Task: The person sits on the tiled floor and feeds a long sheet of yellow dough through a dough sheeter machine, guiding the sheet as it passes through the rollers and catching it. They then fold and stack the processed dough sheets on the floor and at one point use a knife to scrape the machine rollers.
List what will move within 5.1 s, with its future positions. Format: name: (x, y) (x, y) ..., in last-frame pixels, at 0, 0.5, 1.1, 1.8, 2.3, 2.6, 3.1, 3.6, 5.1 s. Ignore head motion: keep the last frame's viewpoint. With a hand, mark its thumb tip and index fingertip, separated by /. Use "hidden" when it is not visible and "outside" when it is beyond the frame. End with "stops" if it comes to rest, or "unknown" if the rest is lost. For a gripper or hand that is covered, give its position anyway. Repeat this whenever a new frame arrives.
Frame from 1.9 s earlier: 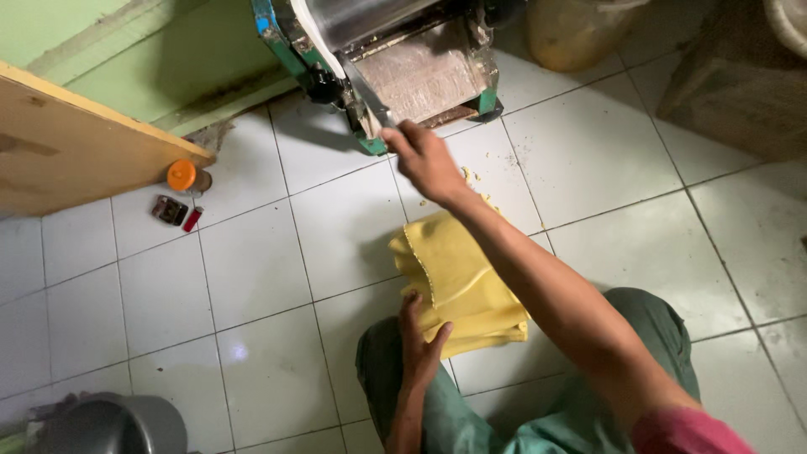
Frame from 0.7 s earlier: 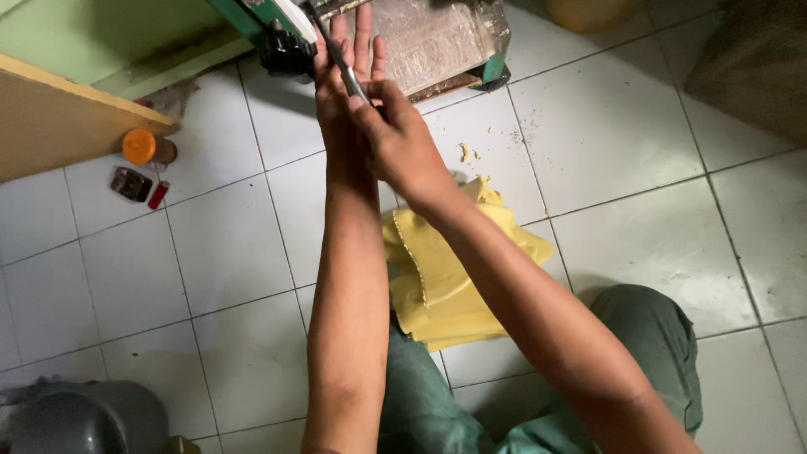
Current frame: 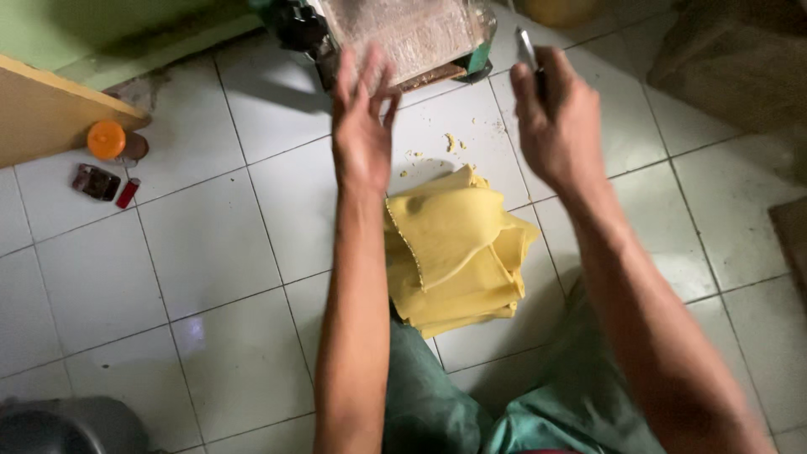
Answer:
knife with dark handle: (531, 59) (532, 61) (535, 63) (689, 307) (692, 329) (696, 358) stops
black adjustment knob: (300, 28) (300, 28) (300, 28) (300, 28) (318, 35) hidden hidden hidden (313, 26)
left hand: (363, 89)/(348, 51) (362, 333)/(367, 295) (355, 337)/(366, 301) (297, 99)/(352, 75) (307, 13)/(314, 21) (310, 12)/(336, 32) (323, 15)/(346, 37) outside/(314, 4) (408, 199)/(405, 190)
right hand: (516, 68)/(520, 66) (514, 23)/(522, 26) (531, 0)/(532, 43) (684, 311)/(702, 310) (613, 232)/(628, 212) (512, 241)/(506, 215) (496, 238)/(480, 221) (501, 232)/(483, 222) (475, 183)/(469, 177)

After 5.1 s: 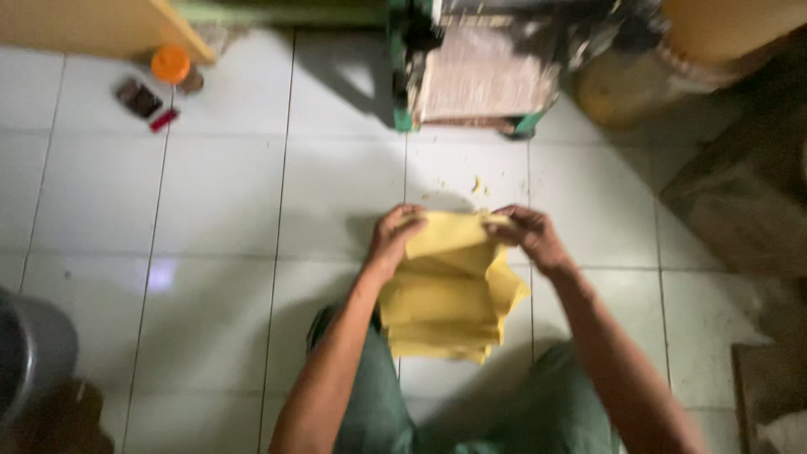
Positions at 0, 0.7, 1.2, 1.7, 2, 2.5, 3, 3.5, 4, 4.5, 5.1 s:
long yellow dough sheet: (448, 284) (463, 220) (465, 185) (468, 176) (457, 197) (456, 203) (484, 233) (503, 213) (540, 195) (542, 187) (484, 186)
left hand: (425, 220)/(425, 212) (504, 12)/outside unknown
right hand: (491, 227)/(487, 221) (564, 31)/(564, 14) outside (632, 24)/outside (530, 233)/(529, 231) (496, 261)/(487, 254) (539, 299)/(515, 280) (576, 273)/(530, 269) (564, 275)/(547, 268) (501, 163)/(503, 153) (469, 224)/(463, 218)

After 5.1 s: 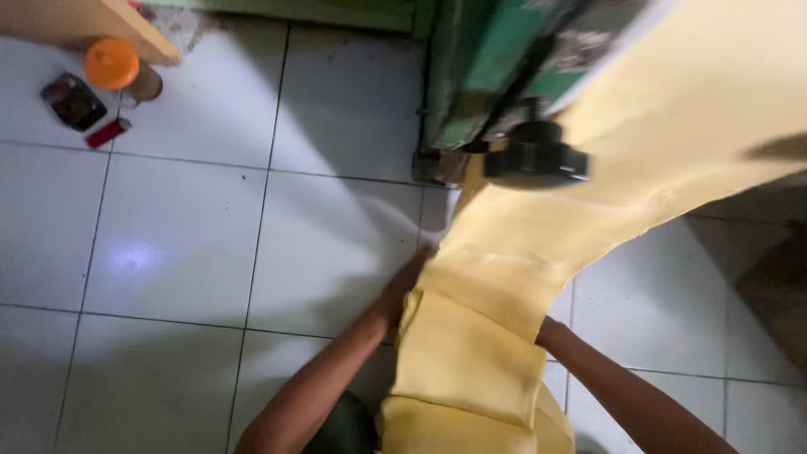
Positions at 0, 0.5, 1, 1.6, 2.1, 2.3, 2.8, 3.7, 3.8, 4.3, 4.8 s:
long yellow dough sheet: (517, 252) (529, 226) (521, 223) (513, 221) (517, 232) (516, 254) (513, 265) (527, 245) (529, 254) (502, 290) (503, 285)
black adjustment knob: (536, 158) (536, 158) (536, 158) (536, 158) (536, 158) (536, 158) (536, 158) (536, 158) (536, 158) (509, 50) (513, 42)
left hand: (456, 286)/(460, 250) (405, 366)/(400, 335) (421, 366)/(416, 338) (421, 311)/(413, 281) (480, 404)/(472, 368) (489, 412)/(478, 375) (432, 256)/(435, 243) (431, 222)/(428, 203) (417, 256)/(406, 231) (484, 395)/(482, 351) (487, 394)/(484, 351)
right hand: (492, 294)/(482, 279) (493, 325)/(482, 303) (491, 337)/(489, 309) (528, 339)/(507, 328) (488, 399)/(505, 369) (501, 400)/(511, 376) (601, 265)/(594, 250) (623, 231)/(618, 217) (676, 243)/(672, 228) (441, 122)/(557, 64) (470, 40)/(533, 81)

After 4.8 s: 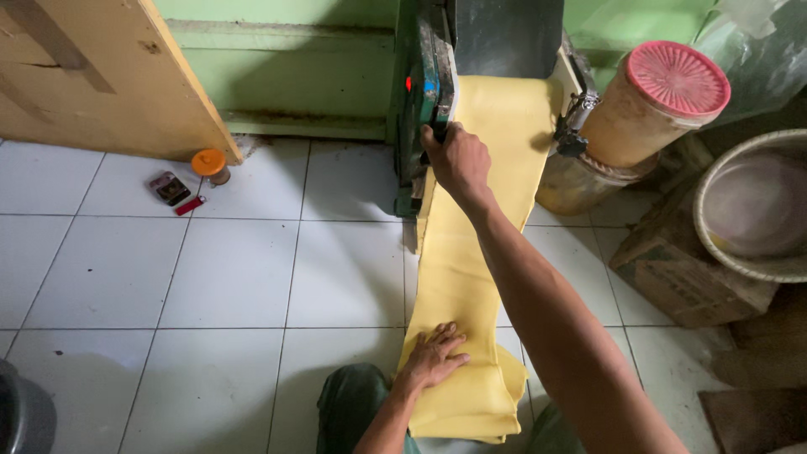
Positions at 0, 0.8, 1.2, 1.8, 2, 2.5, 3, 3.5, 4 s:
long yellow dough sheet: (460, 265) (461, 276) (468, 267) (473, 278) (478, 277) (473, 251) (474, 252) (491, 264) (463, 293)
left hand: (467, 359)/(461, 336) (422, 345)/(401, 322) (410, 358)/(399, 349) (433, 385)/(415, 358) (447, 388)/(430, 367) (473, 434)/(459, 420) (425, 354)/(411, 341) (425, 350)/(419, 361) (432, 362)/(422, 373)
right hand: (420, 126)/(447, 141) (451, 171)/(441, 182) (502, 404)/(523, 384) (447, 391)/(453, 357) (456, 407)/(466, 377) outside/(489, 430) (489, 411)/(495, 377) (539, 342)/(524, 338) (492, 356)/(482, 349)

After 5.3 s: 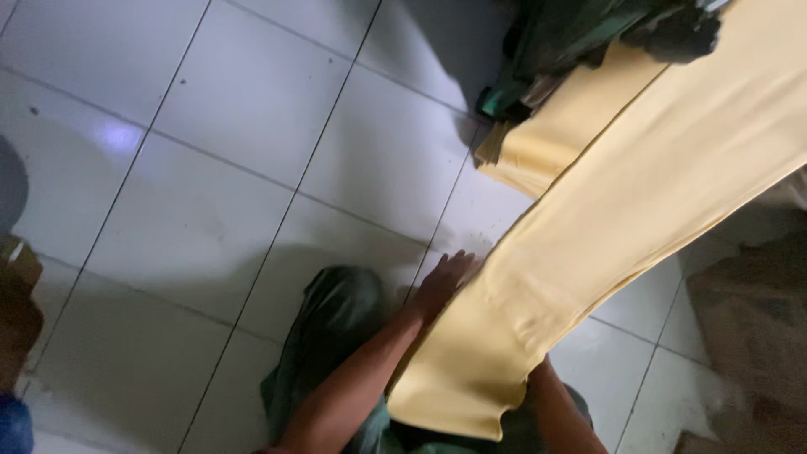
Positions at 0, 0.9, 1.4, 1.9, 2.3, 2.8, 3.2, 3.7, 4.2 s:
long yellow dough sheet: (586, 233) (571, 258) (565, 229) (570, 222) (577, 205) (564, 213) (550, 228) (536, 231) (556, 229)
left hand: (480, 294)/(484, 265) (502, 311)/(504, 280) (467, 316)/(476, 295) (513, 160)/(512, 132) (569, 118)/(564, 81) (532, 172)/(520, 154) (455, 231)/(447, 223) (452, 312)/(437, 286) (483, 313)/(476, 304)
right hand: (502, 306)/(514, 284) (481, 260)/(492, 236) (491, 312)/(496, 293) (614, 218)/(623, 203) (655, 156)/(676, 131) (632, 214)/(626, 194) (568, 267)/(555, 259) (499, 348)/(517, 344) (532, 337)/(534, 332)

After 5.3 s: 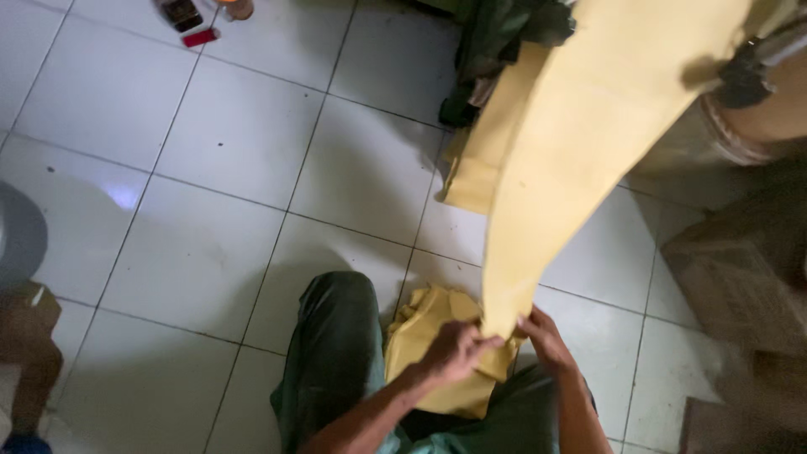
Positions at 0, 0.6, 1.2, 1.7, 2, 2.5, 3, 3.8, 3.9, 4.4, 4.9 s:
long yellow dough sheet: (555, 189) (517, 232) (507, 242) (528, 191) (537, 202) (532, 188) (527, 205) (519, 214) (523, 217) (507, 212) (514, 228)
left hand: (499, 332)/(500, 322) (454, 283)/(437, 273) (453, 301)/(432, 300) (475, 307)/(464, 299) (487, 323)/(482, 291) (504, 100)/(496, 77) (501, 137)/(499, 153) (453, 271)/(430, 291) (458, 286)/(435, 293) (429, 227)/(424, 213) (438, 194)/(436, 162)
right hand: (515, 317)/(509, 305) (505, 300)/(507, 297) (534, 283)/(525, 271) (551, 235)/(547, 225) (592, 163)/(616, 147) (603, 132)/(606, 119) (591, 204)/(583, 196) (518, 296)/(508, 298) (519, 294)/(512, 299) (500, 320)/(505, 304) (505, 315)/(498, 307)

